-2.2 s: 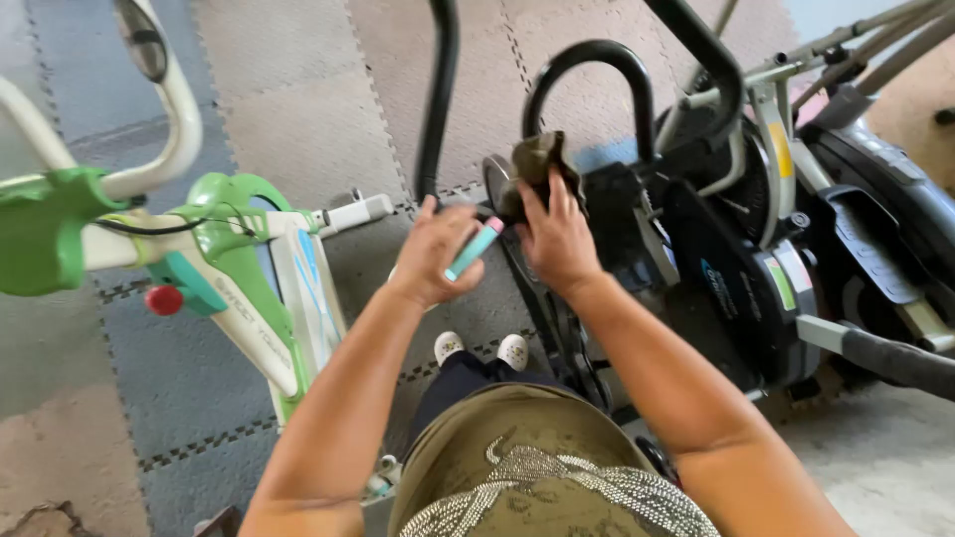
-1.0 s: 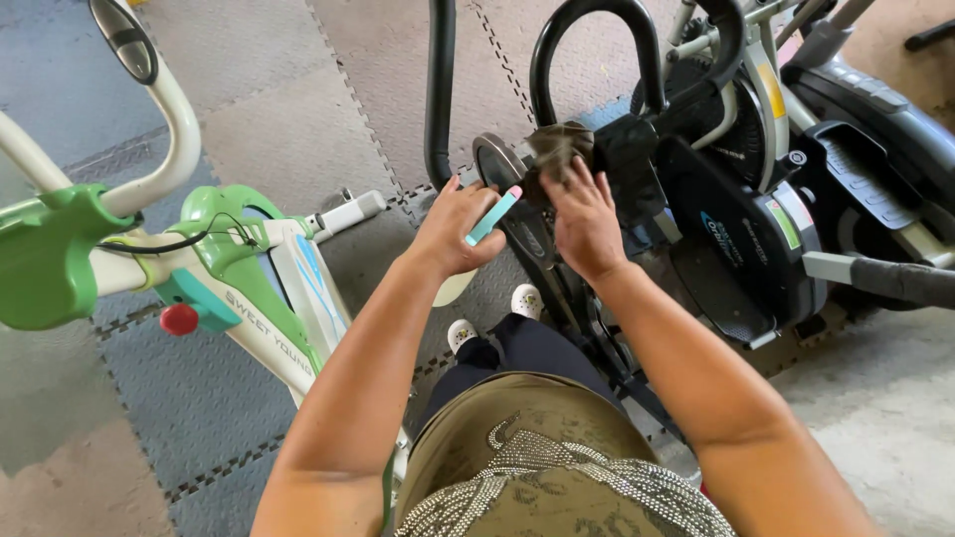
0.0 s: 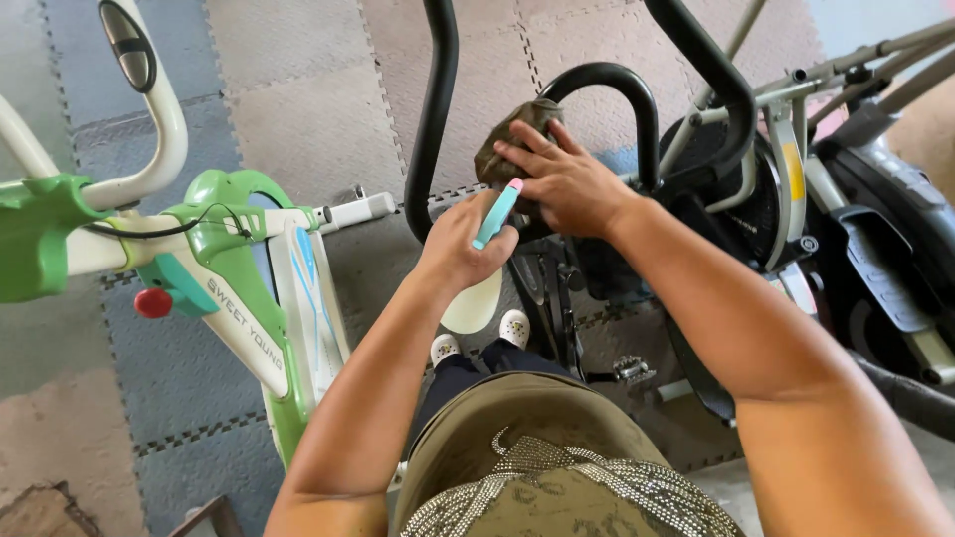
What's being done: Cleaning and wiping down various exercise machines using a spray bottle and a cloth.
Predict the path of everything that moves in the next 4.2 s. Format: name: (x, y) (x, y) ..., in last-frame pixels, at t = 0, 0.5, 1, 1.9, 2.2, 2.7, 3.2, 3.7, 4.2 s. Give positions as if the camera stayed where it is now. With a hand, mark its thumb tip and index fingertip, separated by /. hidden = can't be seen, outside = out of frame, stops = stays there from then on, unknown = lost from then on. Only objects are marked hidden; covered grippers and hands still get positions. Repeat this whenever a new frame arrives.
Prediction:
spray bottle with teal and pink nozzle: (483, 254) (515, 249) (512, 253) (543, 220) (542, 224) (538, 230) (539, 229) (541, 234) (546, 235)
olive-brown cleaning cloth: (515, 137) (540, 88) (530, 108) (637, 146) (613, 84) (590, 79) (635, 142) (617, 95) (587, 84)
left hand: (507, 230)/(500, 213) (536, 220)/(532, 206) (531, 214)/(523, 196) (569, 190)/(549, 182) (569, 199)/(552, 189) (561, 203)/(551, 192) (561, 206)/(548, 195) (569, 213)/(551, 195) (569, 220)/(555, 199)
right hand: (539, 196)/(505, 181) (534, 127)/(520, 127) (526, 152)/(517, 142) (631, 159)/(657, 140) (607, 95)/(633, 64) (561, 99)/(541, 83) (625, 154)/(656, 135) (610, 103)/(635, 79) (579, 89)/(573, 58)

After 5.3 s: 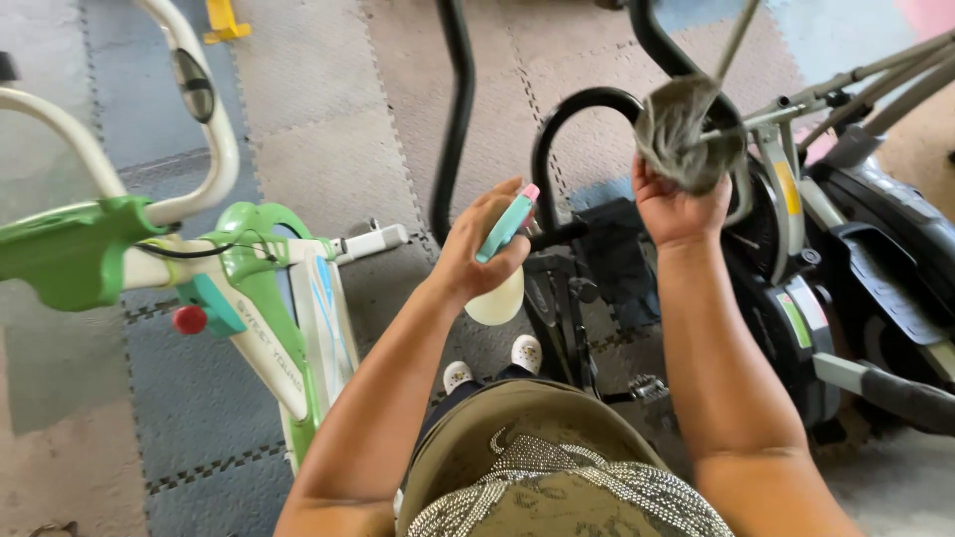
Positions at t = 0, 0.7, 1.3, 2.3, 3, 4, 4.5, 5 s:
spray bottle with teal and pink nozzle: (500, 255) (464, 260) (495, 248) (506, 221) (515, 247) (529, 242) (483, 238) (481, 268)
olive-brown cleaning cloth: (686, 134) (569, 120) (609, 99) (584, 209) (561, 116) (570, 116) (547, 164) (565, 237)
left hand: (517, 241)/(524, 218) (483, 252)/(491, 223) (517, 231)/(523, 212) (526, 189)/(528, 173) (534, 217)/(529, 202) (553, 211)/(547, 197) (510, 215)/(512, 196) (515, 261)/(519, 255)
right hand: (720, 142)/(688, 122) (565, 115)/(553, 111) (637, 98)/(620, 82) (603, 203)/(566, 198) (538, 148)/(534, 134) (574, 129)/(546, 105) (541, 228)/(536, 230) (562, 285)/(545, 267)

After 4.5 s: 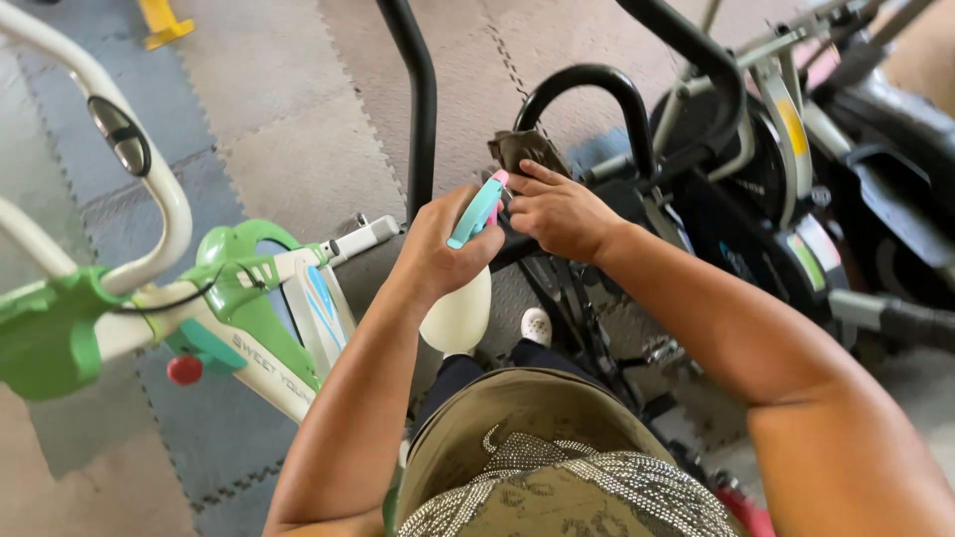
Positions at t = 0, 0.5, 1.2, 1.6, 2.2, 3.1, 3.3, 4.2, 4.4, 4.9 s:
spray bottle with teal and pink nozzle: (467, 261) (470, 290) (533, 325) (527, 331) (529, 333) (482, 320) (481, 320) (482, 316) (486, 318) (506, 316)
olive-brown cleaning cloth: (527, 155) (558, 237) (595, 304) (578, 292) (590, 291) (527, 240) (515, 246) (530, 239) (582, 258) (576, 293)
left hand: (493, 232)/(493, 209) (506, 278)/(509, 268) (548, 325)/(558, 305) (541, 330)/(541, 305) (541, 328)/(541, 306) (493, 312)/(492, 306) (492, 310)/(490, 311) (494, 307)/(500, 292) (498, 313)/(506, 290) (518, 311)/(525, 290)
right hand: (531, 226)/(526, 228) (561, 288)/(540, 273) (613, 286)/(616, 280) (602, 269)/(602, 271) (624, 253)/(620, 249) (545, 242)/(546, 245) (522, 257)/(528, 258) (558, 246)/(560, 244) (571, 253)/(579, 252) (565, 294)/(576, 294)

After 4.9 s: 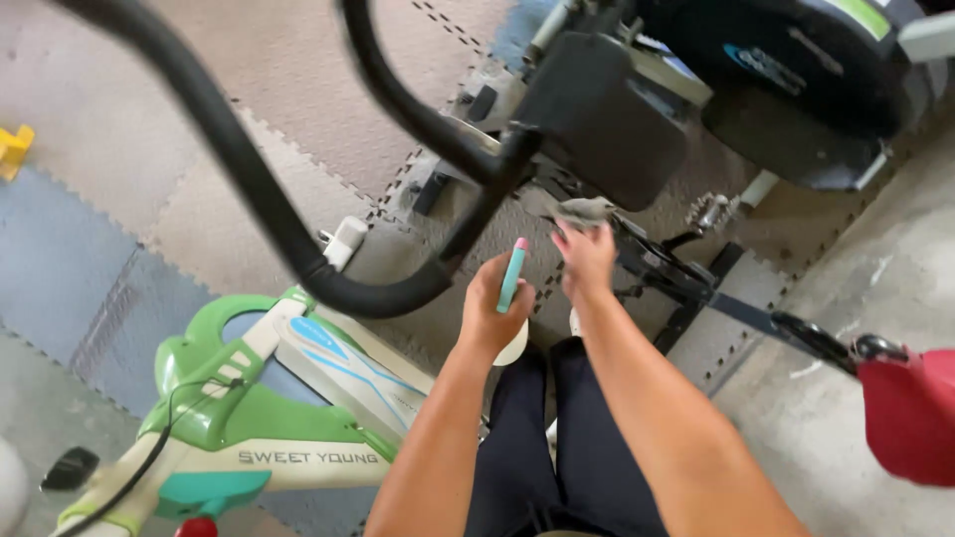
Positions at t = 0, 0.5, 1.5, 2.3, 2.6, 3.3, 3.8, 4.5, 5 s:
spray bottle with teal and pink nozzle: (510, 298) (543, 283) (585, 271) (607, 257) (629, 238) (626, 254) (823, 296) (901, 410) (899, 417)
olive-brown cleaning cloth: (582, 213) (590, 214) (605, 216) (594, 211) (572, 139) (565, 133) outside outside outside
left hand: (522, 285)/(518, 255) (555, 271)/(554, 244) (597, 264)/(596, 240) (614, 241)/(607, 221) (632, 228)/(621, 203) (631, 238)/(630, 216) (837, 309)/(860, 273) (912, 441)/outside (914, 442)/(954, 429)
right hand: (569, 222)/(582, 214) (562, 220)/(566, 211) (609, 237)/(604, 209) (610, 218)/(599, 215) (593, 179)/(574, 158) (587, 154)/(571, 160) outside (894, 396)/(937, 372) outside

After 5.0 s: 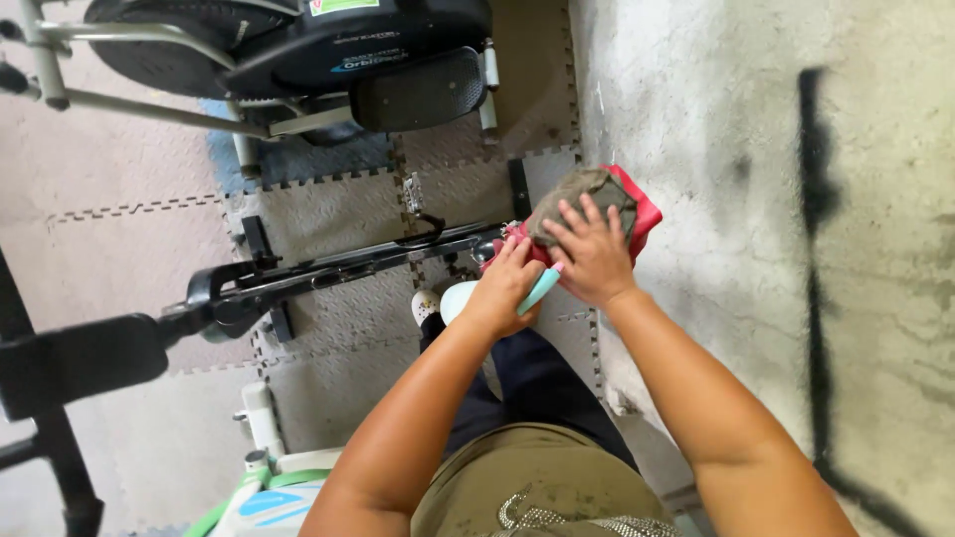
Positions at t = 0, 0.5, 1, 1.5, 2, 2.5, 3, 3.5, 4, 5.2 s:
spray bottle with teal and pink nozzle: (507, 298) (538, 293) (543, 292) (501, 303) (502, 297) (492, 293) (480, 282) (485, 277) (482, 275) (630, 303)
olive-brown cleaning cloth: (582, 206) (678, 155) (603, 208) (566, 175) (546, 178) (588, 232) (607, 153) (604, 262) (628, 253) (638, 206)
left hand: (531, 305)/(542, 276) (560, 298)/(574, 260) (568, 299)/(579, 262) (530, 300)/(527, 271) (528, 298)/(527, 262) (518, 298)/(524, 260) (498, 294)/(514, 261) (492, 286)/(510, 262) (488, 283)/(505, 261) (654, 295)/(646, 275)
right hand: (553, 252)/(547, 223) (695, 148)/(683, 139) (587, 248)/(594, 211) (582, 186)/(575, 171) (558, 185)/(560, 187) (587, 267)/(577, 250) (619, 152)/(618, 148) (573, 265)/(609, 254) (614, 264)/(641, 260) (621, 222)/(622, 222)

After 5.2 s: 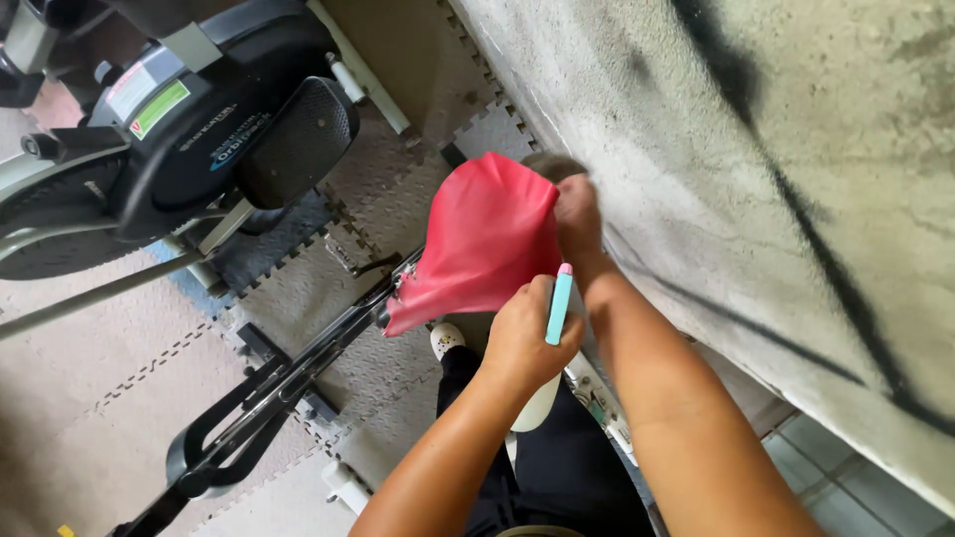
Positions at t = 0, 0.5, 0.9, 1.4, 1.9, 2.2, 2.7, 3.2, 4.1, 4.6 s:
spray bottle with teal and pink nozzle: (548, 340) (518, 355) (393, 420) (354, 415) (359, 382) (360, 375) (356, 374) (338, 411) (285, 451) (290, 458)
olive-brown cleaning cloth: (555, 170) (589, 169) (567, 293) (410, 307) (394, 284) (401, 285) (402, 260) (355, 318) (292, 372) (261, 399)
left hand: (574, 316)/(555, 294) (540, 340)/(531, 308) (416, 413)/(402, 378) (367, 406)/(353, 382) (369, 375)/(358, 357) (368, 366)/(359, 349) (365, 366)/(356, 348) (344, 404)/(334, 385) (288, 445)/(276, 431) (289, 448)/(276, 435)
right hand: (543, 199)/(546, 197) (606, 148)/(605, 140) (584, 273)/(569, 254) (417, 306)/(420, 298) (391, 307)/(389, 287) (406, 304)/(398, 290) (402, 283)/(406, 257) (361, 340)/(358, 330) (305, 393)/(296, 385) (285, 413)/(264, 411)

